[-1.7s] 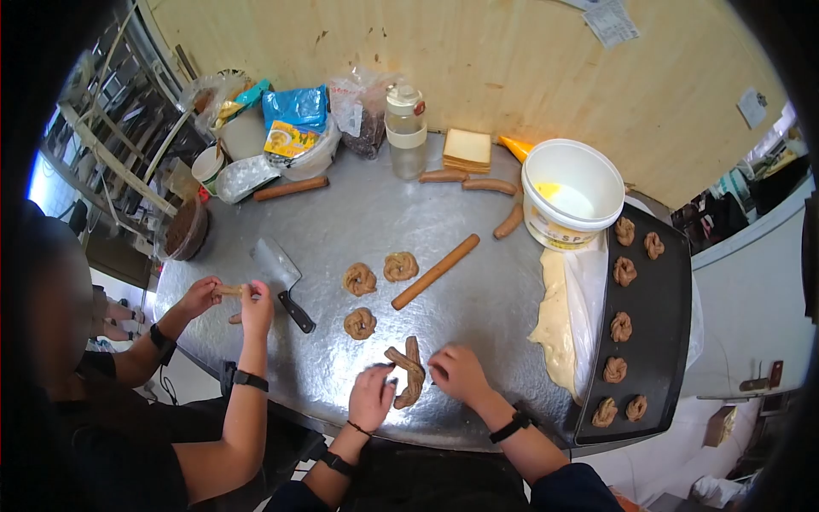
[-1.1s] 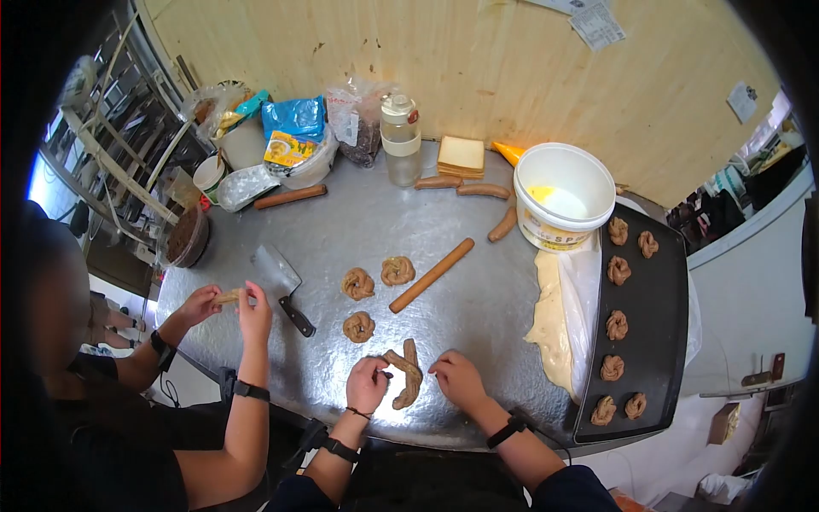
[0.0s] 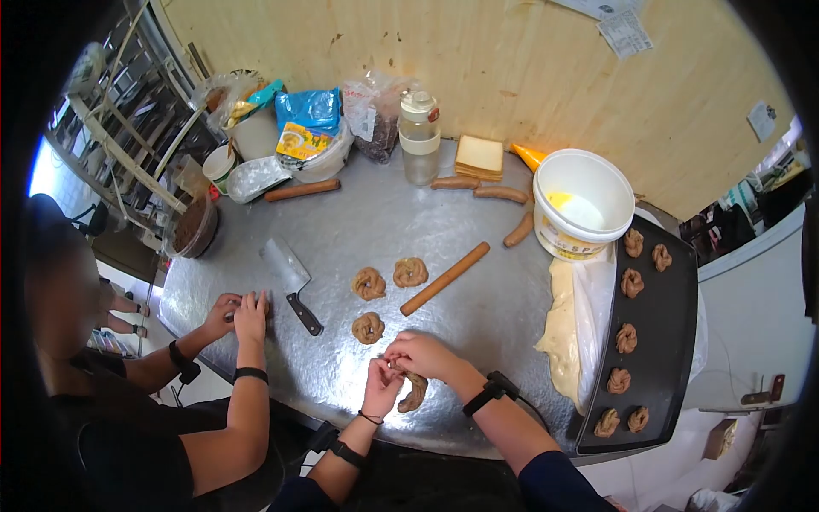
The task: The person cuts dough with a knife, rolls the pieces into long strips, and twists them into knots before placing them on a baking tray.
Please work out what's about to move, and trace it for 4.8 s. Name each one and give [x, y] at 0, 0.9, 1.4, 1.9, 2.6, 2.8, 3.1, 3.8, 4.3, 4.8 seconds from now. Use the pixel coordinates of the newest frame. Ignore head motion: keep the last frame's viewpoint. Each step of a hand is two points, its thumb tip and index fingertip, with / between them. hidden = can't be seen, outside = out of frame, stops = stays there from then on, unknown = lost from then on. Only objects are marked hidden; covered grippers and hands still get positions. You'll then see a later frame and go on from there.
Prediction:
twisted brown dough piece: [415, 388] [416, 380] [423, 384] [422, 387] [417, 387] [417, 390] [413, 388] [423, 410] [436, 413] [450, 416]
left hand: [402, 378]/[390, 368] [402, 360]/[395, 349] [414, 363]/[415, 351] [414, 368]/[418, 359] [397, 372]/[404, 365] [394, 373]/[401, 368] [389, 387]/[391, 372] [410, 439]/[408, 427] [432, 403]/[431, 390] [447, 407]/[446, 402]
right hand: [398, 362]/[391, 358] [423, 355]/[420, 352] [424, 359]/[418, 350] [418, 361]/[418, 353] [433, 401]/[432, 394] [415, 420]/[410, 410] [405, 423]/[400, 407] [427, 440]/[432, 425] [435, 431]/[441, 419] [470, 418]/[464, 413]

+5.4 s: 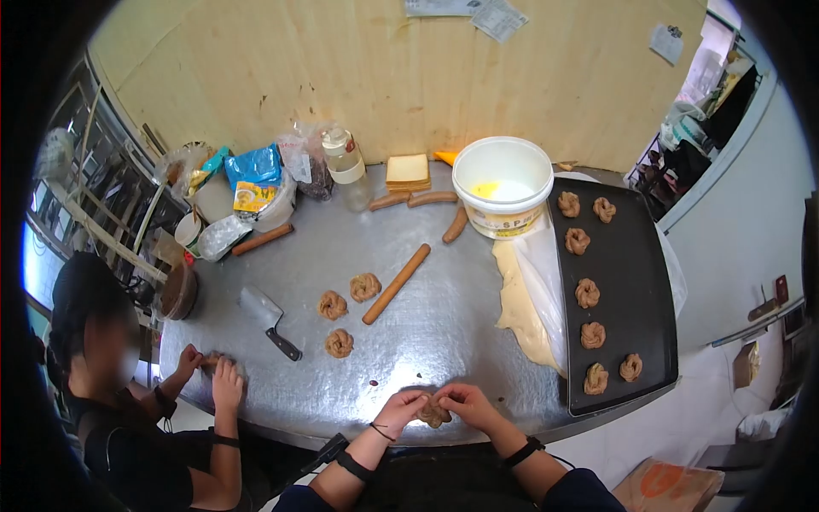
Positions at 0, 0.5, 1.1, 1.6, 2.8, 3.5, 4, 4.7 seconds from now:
twisted brown dough piece: [433, 411] [435, 419] [432, 412] [427, 417] [426, 424] [420, 427] [417, 412] [425, 406]
left hand: [426, 398]/[434, 397] [433, 410]/[435, 407] [422, 402]/[429, 400] [421, 408]/[428, 404] [422, 418]/[426, 416] [425, 415]/[431, 416] [413, 403]/[422, 403] [423, 410]/[425, 406]
right hand: [440, 401]/[434, 399] [434, 413]/[430, 410] [441, 398]/[436, 395] [439, 404]/[438, 398] [432, 413]/[430, 408] [427, 423]/[426, 409] [426, 422]/[426, 410] [429, 413]/[435, 409]

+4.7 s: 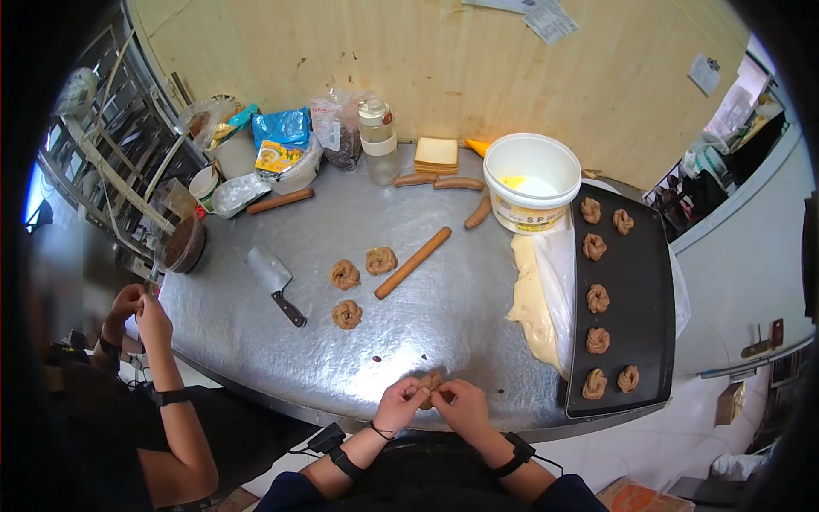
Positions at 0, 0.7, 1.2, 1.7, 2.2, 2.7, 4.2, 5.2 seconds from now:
left hand: [427, 392]/[428, 388] [420, 391]/[431, 386] [420, 386]/[426, 389] [427, 389]/[422, 386] [423, 381]/[416, 383] [429, 383]/[426, 381] [416, 386]/[421, 384] [412, 384]/[415, 383]
right hand: [433, 394]/[439, 392] [426, 396]/[435, 385] [426, 391]/[435, 383] [432, 385]/[438, 383] [427, 382]/[434, 380] [428, 383]/[440, 381] [422, 412]/[418, 391] [426, 391]/[429, 377]

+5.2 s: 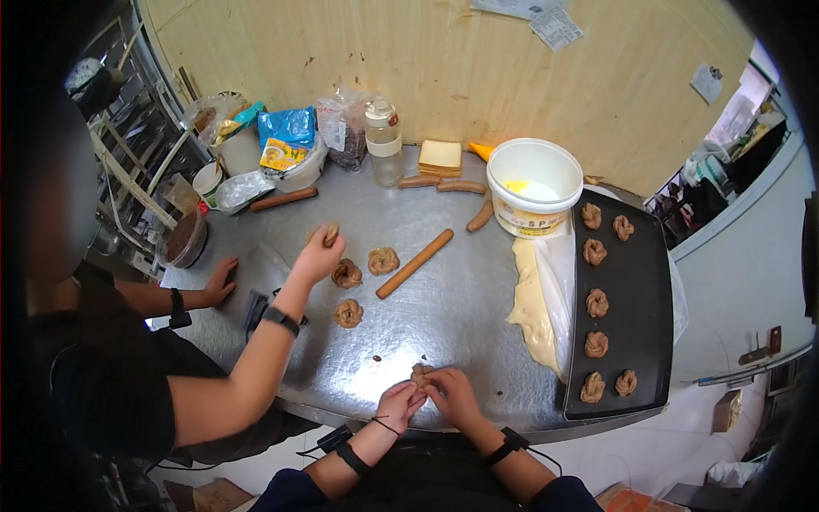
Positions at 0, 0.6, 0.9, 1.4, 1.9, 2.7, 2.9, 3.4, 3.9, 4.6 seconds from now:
twisted brown dough piece: [422, 376] [422, 380] [422, 380] [421, 392] [439, 390] [433, 404] [427, 412] [426, 413] [429, 410] [429, 419]
left hand: [412, 384]/[414, 383] [407, 390]/[411, 385] [406, 391]/[411, 387] [393, 376]/[427, 375] [415, 386]/[439, 372] [410, 408]/[410, 391] [405, 405]/[408, 403] [405, 401]/[425, 383] [407, 398]/[425, 383] [429, 407]/[434, 394]
right hand: [426, 391]/[429, 377] [425, 394]/[427, 386] [427, 393]/[429, 389] [430, 416]/[420, 408] [455, 401]/[451, 393] [450, 404]/[461, 408] [444, 408]/[448, 403] [438, 410]/[455, 408] [439, 410]/[453, 408] [438, 420]/[451, 414]

